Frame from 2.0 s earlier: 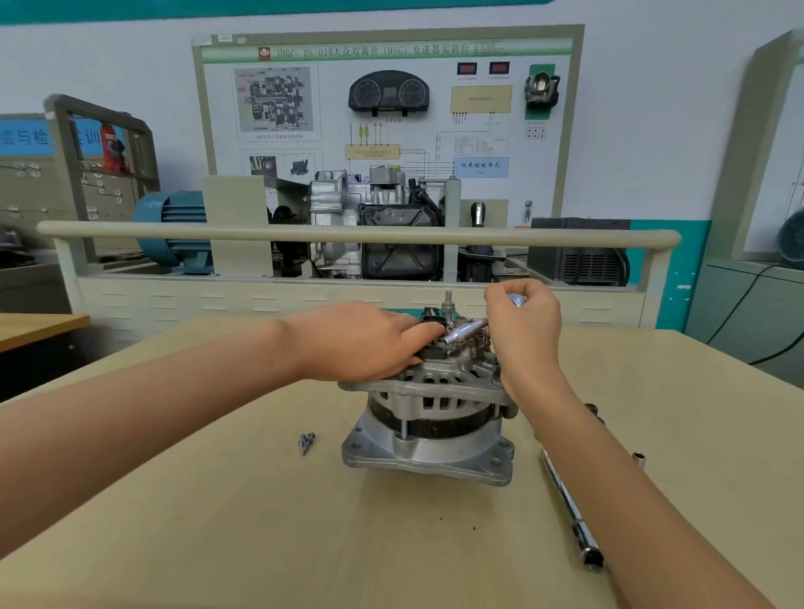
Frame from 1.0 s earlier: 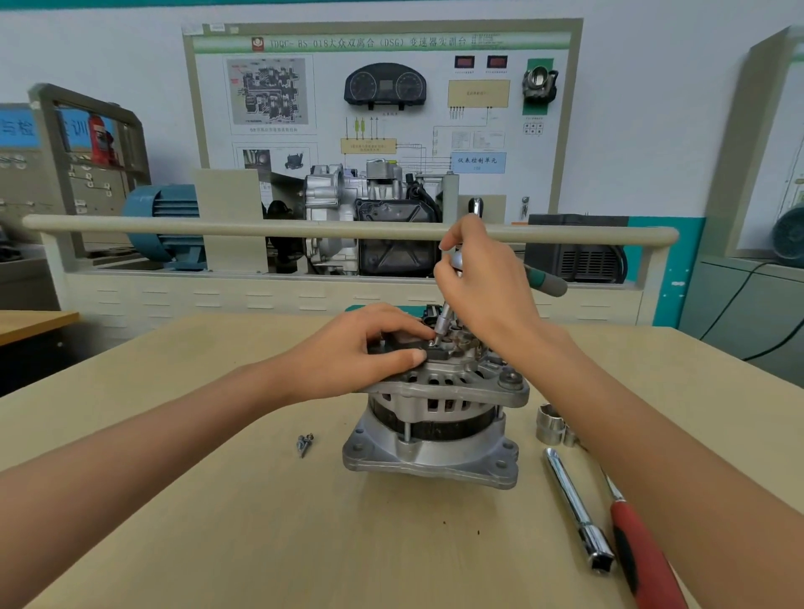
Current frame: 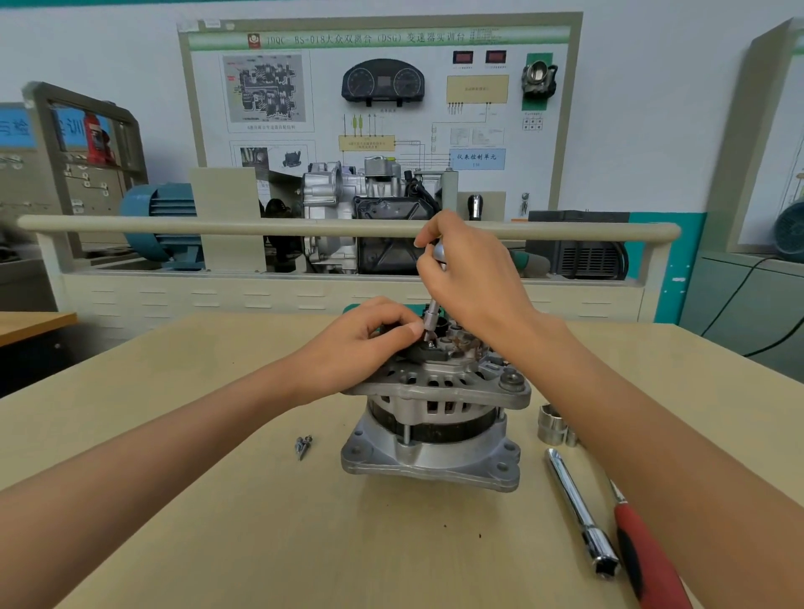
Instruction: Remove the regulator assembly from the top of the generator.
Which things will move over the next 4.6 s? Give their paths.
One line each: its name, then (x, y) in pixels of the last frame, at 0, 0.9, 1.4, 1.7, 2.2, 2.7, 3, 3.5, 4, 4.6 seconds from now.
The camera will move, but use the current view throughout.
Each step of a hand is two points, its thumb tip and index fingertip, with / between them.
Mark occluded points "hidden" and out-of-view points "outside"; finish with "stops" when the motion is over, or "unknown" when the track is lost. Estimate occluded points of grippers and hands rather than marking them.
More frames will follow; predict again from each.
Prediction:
green and gray handled ratchet with extension socket: (490, 256) (460, 250) (531, 262) (471, 248) (529, 255) (539, 268) (525, 251) (524, 251) (528, 254) (512, 240)
left hand: (422, 326)/(434, 339) (437, 322)/(457, 317) (441, 328)/(441, 333) (434, 329)/(450, 320) (433, 327)/(452, 314) (449, 323)/(442, 306) (440, 332)/(444, 317) (417, 358)/(438, 324) (413, 359)/(422, 337) (431, 326)/(449, 315)
right hand: (427, 246)/(419, 239) (408, 251)/(391, 251) (430, 255)/(424, 247) (392, 267)/(408, 263) (411, 247)/(420, 241) (435, 254)/(429, 248) (412, 250)/(415, 251) (420, 248)/(405, 220) (424, 247)/(413, 223) (408, 257)/(395, 247)

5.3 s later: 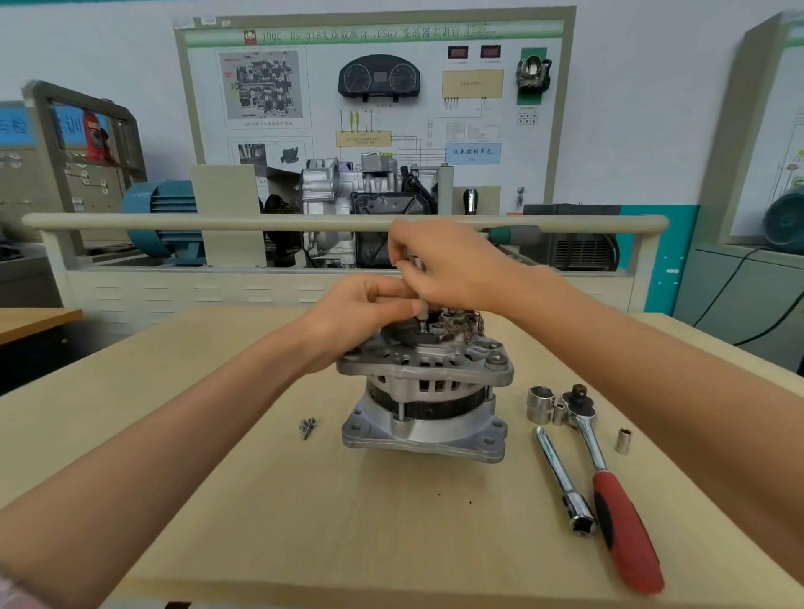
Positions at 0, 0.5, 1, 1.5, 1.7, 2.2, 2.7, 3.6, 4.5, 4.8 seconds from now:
green and gray handled ratchet with extension socket: (490, 235) (512, 257) (446, 247) (480, 229) (444, 240) (475, 227) (510, 247) (528, 260) (500, 252) (506, 255)
left hand: (425, 310)/(441, 298) (403, 308)/(415, 316) (433, 311)/(440, 306) (425, 309)/(438, 311) (428, 316)/(439, 304) (414, 312)/(425, 306) (425, 311)/(417, 309) (411, 339)/(422, 312) (411, 381)/(411, 326) (441, 434)/(443, 375)
right hand: (400, 257)/(393, 255) (418, 240)/(420, 222) (394, 229)/(409, 271) (382, 237)/(414, 269) (389, 229)/(417, 275) (367, 233)/(388, 270) (411, 239)/(409, 251) (469, 220)/(481, 236) (415, 227)/(436, 240) (409, 249)/(428, 256)

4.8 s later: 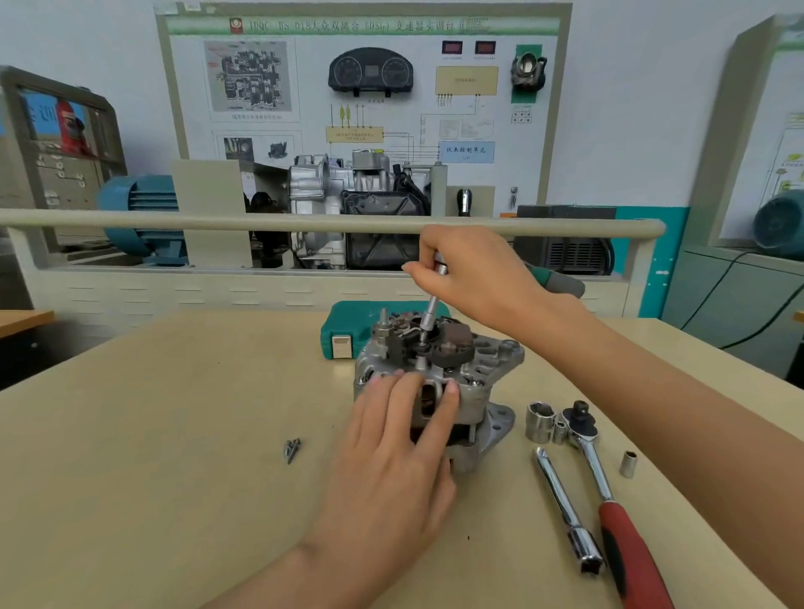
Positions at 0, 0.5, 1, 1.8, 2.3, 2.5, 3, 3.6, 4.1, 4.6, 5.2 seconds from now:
green and gray handled ratchet with extension socket: (509, 269) (451, 248) (455, 246) (514, 252) (513, 249) (460, 237) (497, 243) (457, 231) (537, 268) (551, 279) (557, 313)
small silver screw: hidden (425, 351) (425, 351) (425, 351) (425, 351) (425, 351) (425, 351) (425, 351) (428, 347) (427, 350) (357, 292)
left hand: (437, 465)/(440, 399) (419, 304)/(428, 303) (433, 330)/(440, 325) (425, 323)/(433, 320) (422, 323)/(436, 301) (426, 329)/(443, 321) (424, 330)/(434, 326) (417, 334)/(428, 331) (430, 332)/(431, 335) (438, 338)/(429, 330) (351, 278)/(347, 287)
right hand: (403, 261)/(424, 269) (375, 242)/(408, 283) (389, 242)/(404, 264) (385, 231)/(399, 243) (372, 227)/(395, 236) (387, 226)/(398, 265) (374, 230)/(383, 247) (386, 254)/(374, 253) (493, 228)/(481, 204) (515, 229)/(502, 211) (528, 253)/(515, 241)

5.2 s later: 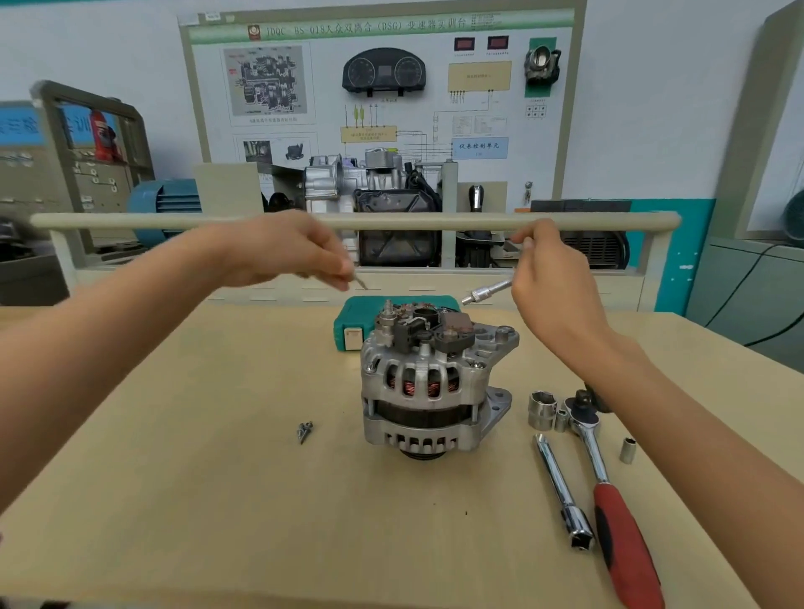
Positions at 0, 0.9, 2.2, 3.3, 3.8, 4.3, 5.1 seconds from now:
green and gray handled ratchet with extension socket: (553, 301) (557, 337) (580, 373) (546, 357) (540, 361) (533, 357) (506, 247)
small silver screw: (359, 281) (298, 431) stops
left hand: (356, 269)/(353, 278) (291, 416)/(296, 425) (376, 295)/(389, 297) (417, 359)/(408, 291) (418, 346)/(412, 300) (400, 351)/(414, 295) (464, 331)/(422, 273)
right hand: (524, 244)/(512, 233) (529, 271)/(517, 264) (485, 297)/(496, 331) (434, 315)/(449, 327) (435, 312)/(448, 326) (435, 313)/(453, 328) (471, 225)/(487, 251)

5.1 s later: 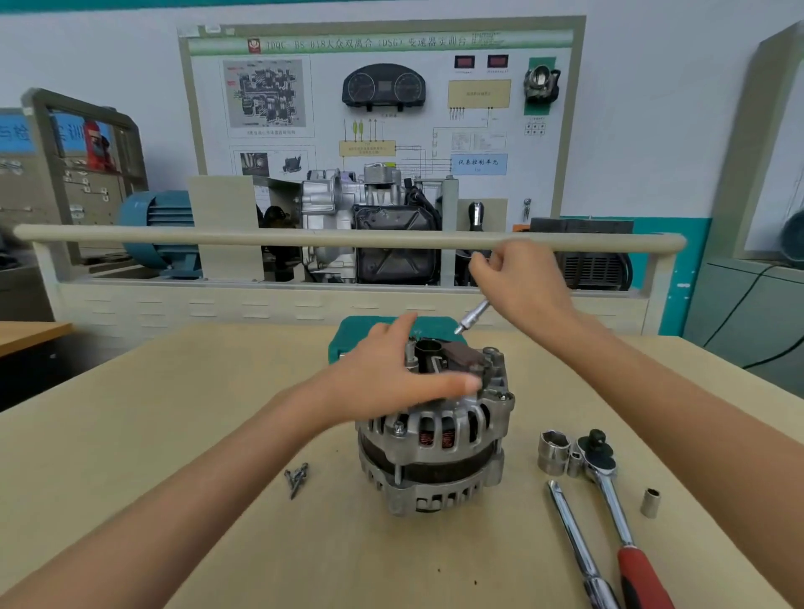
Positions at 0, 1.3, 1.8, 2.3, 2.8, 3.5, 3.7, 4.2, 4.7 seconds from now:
silver alternator (generator): (432, 424) (440, 435) (435, 438) stops
green and gray handled ratchet with extension socket: (518, 279) (534, 277) (516, 278) (515, 272) (493, 282) (527, 268) (553, 280) (513, 266) (477, 284)
left hand: (475, 376)/(426, 303) (459, 395)/(475, 344) (456, 373)/(469, 356) (457, 354)/(474, 352) (469, 358)/(487, 356) (461, 364)/(467, 349) (456, 356)/(461, 341) (459, 355)/(467, 346) (486, 355)/(484, 360)
right hand: (479, 253)/(497, 283) (459, 267)/(484, 282) (441, 276)/(468, 287) (432, 287)/(455, 296) (446, 285)/(480, 292) (415, 276)/(440, 297) (413, 261)/(427, 282) (417, 258)/(432, 284) (465, 222)/(475, 281)

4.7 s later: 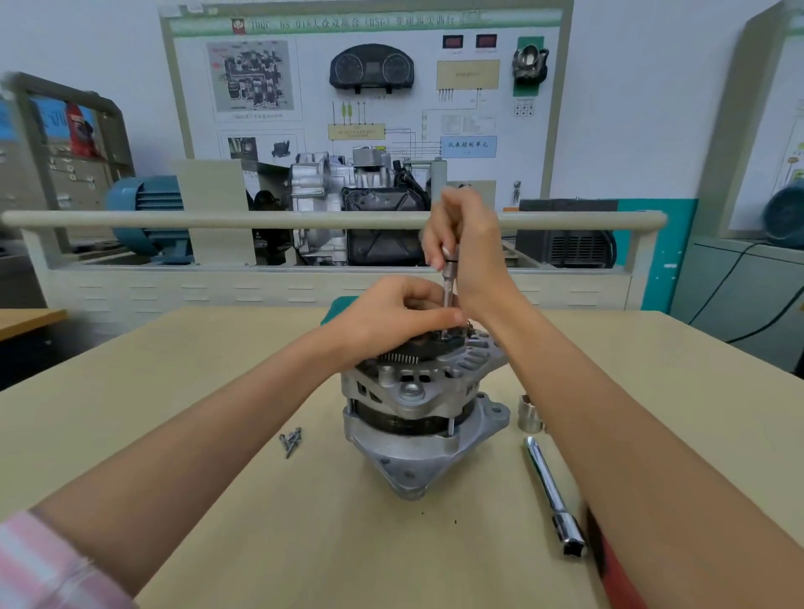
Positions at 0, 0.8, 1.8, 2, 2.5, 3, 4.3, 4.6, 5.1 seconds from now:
green and gray handled ratchet with extension socket: (452, 247) (449, 248) (527, 253) (453, 243) (512, 231) (537, 261) (529, 246) stops
left hand: (463, 316)/(461, 320) (447, 322)/(464, 315) (444, 315)/(444, 294) (450, 320)/(466, 312) (443, 308)/(446, 277) (436, 318)/(435, 312) (470, 316)/(438, 305) (452, 319)/(457, 310) (457, 319)/(449, 308)
right hand: (441, 190)/(449, 244) (433, 189)/(438, 241) (399, 221)/(424, 255) (411, 215)/(424, 269) (372, 224)/(413, 263) (420, 234)/(433, 257) (425, 237)/(438, 251) (421, 235)/(428, 245) (424, 235)/(430, 243)

